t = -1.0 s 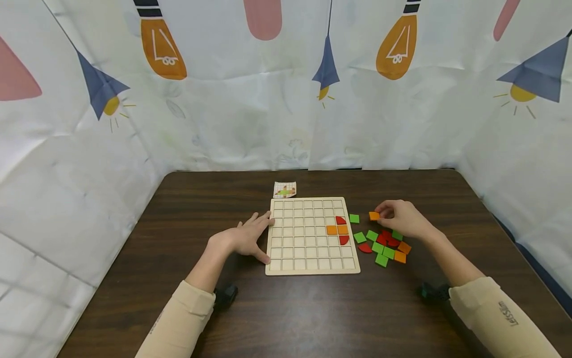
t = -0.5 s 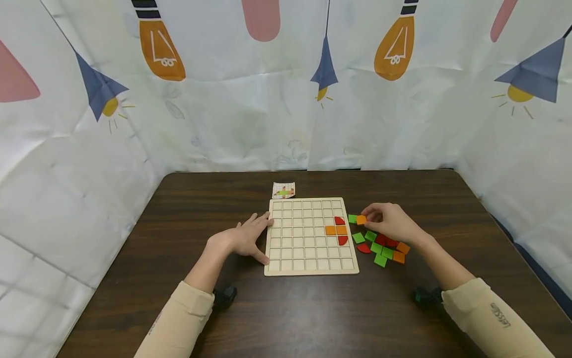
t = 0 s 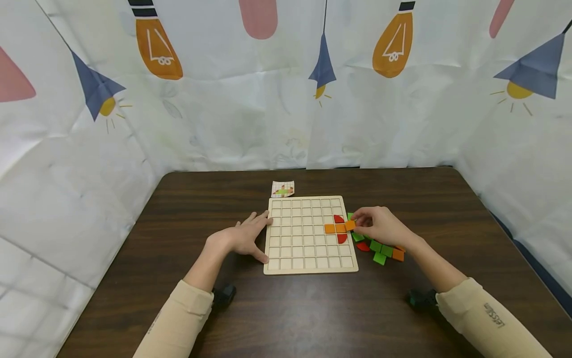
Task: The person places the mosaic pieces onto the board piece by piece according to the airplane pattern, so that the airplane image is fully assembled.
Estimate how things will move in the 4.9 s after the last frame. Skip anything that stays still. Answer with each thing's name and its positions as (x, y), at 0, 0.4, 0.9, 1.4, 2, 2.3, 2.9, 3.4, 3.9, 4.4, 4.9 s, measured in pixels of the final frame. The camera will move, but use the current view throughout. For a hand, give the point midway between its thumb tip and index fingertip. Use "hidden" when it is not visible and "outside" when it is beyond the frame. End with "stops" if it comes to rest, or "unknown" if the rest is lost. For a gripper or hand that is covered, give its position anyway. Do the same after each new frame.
orange square tile: (350, 226) (343, 231) (337, 236) (333, 236) stops
right hand: (346, 228) (340, 234) (332, 239) (327, 241) (327, 242) (326, 243) (329, 239) (341, 229) (349, 222) stops

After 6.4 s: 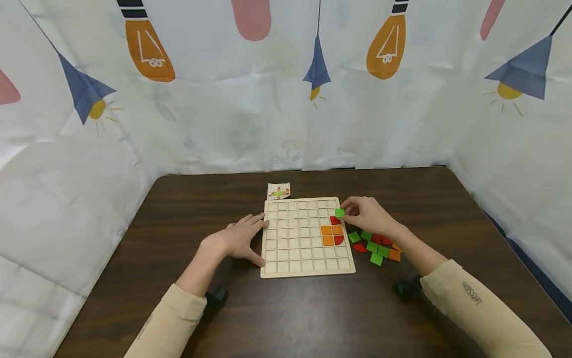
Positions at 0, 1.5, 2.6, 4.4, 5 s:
green square tile: (340, 213) (318, 228) stops
right hand: (334, 217) (311, 231) (314, 231) (346, 229) (349, 232)

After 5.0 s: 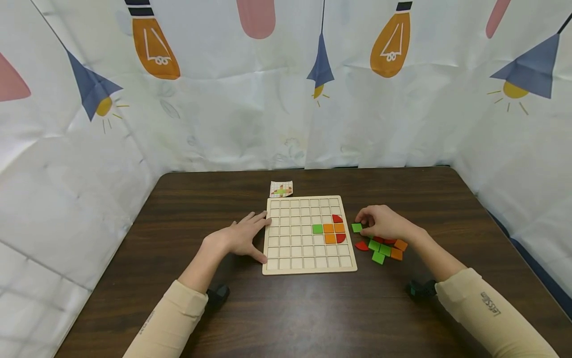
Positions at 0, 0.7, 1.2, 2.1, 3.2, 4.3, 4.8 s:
green square tile: (357, 228) (355, 223) (357, 217) (340, 220) (323, 232) (319, 238) (319, 239)
right hand: (352, 231) (351, 227) (351, 221) (335, 223) (317, 235) (312, 241) (329, 228)

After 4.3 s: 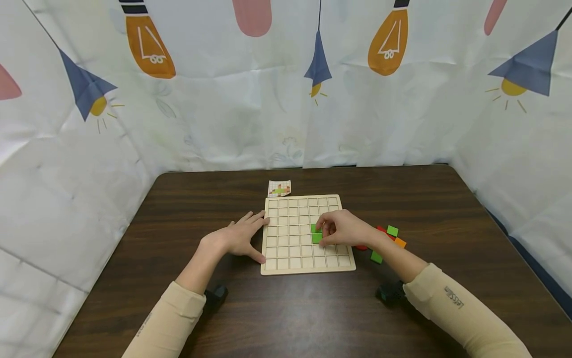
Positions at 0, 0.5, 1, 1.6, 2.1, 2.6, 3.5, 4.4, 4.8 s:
green square tile: (368, 233) (368, 233) (368, 233) (365, 229) (364, 228) (360, 226) (351, 221) (330, 223) (320, 223)
right hand: (310, 241) (328, 227) (350, 228) (357, 230) (358, 229) (355, 229) (348, 223) (324, 226) (314, 226)

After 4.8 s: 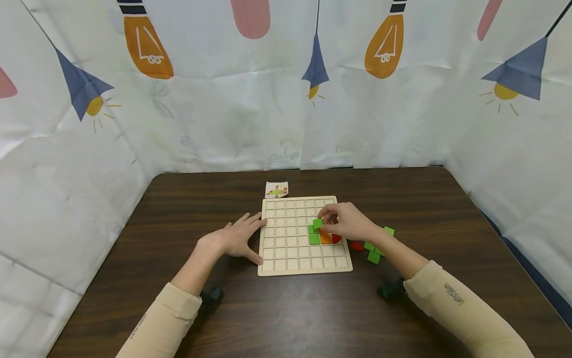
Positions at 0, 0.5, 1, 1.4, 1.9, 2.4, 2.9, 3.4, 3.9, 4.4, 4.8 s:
green square tile: (317, 224) (309, 227) (304, 228) stops
green square tile: (369, 246) (369, 246) (369, 246) (369, 246) (369, 246) (369, 246) (369, 246) (369, 246) (364, 239) (358, 231) (360, 231)
right hand: (311, 227) (302, 230) (297, 231) (295, 232) (296, 230) (316, 226) (343, 227) (358, 241) (356, 239) (353, 231) (355, 234)

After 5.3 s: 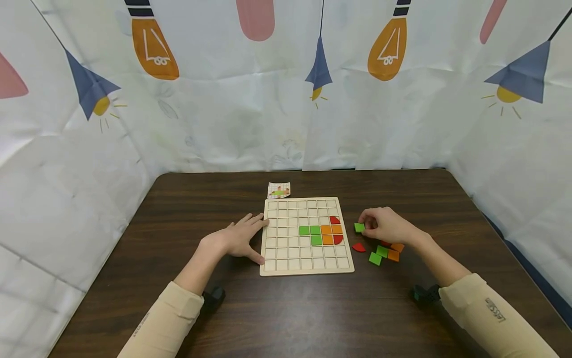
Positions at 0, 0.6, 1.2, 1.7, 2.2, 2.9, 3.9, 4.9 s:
green square tile: (359, 228) (347, 222) (329, 224) (316, 231) (308, 237) (304, 240) stops
right hand: (355, 231) (342, 226) (323, 228) (310, 234) (301, 240) (297, 244) (320, 235) (363, 231)

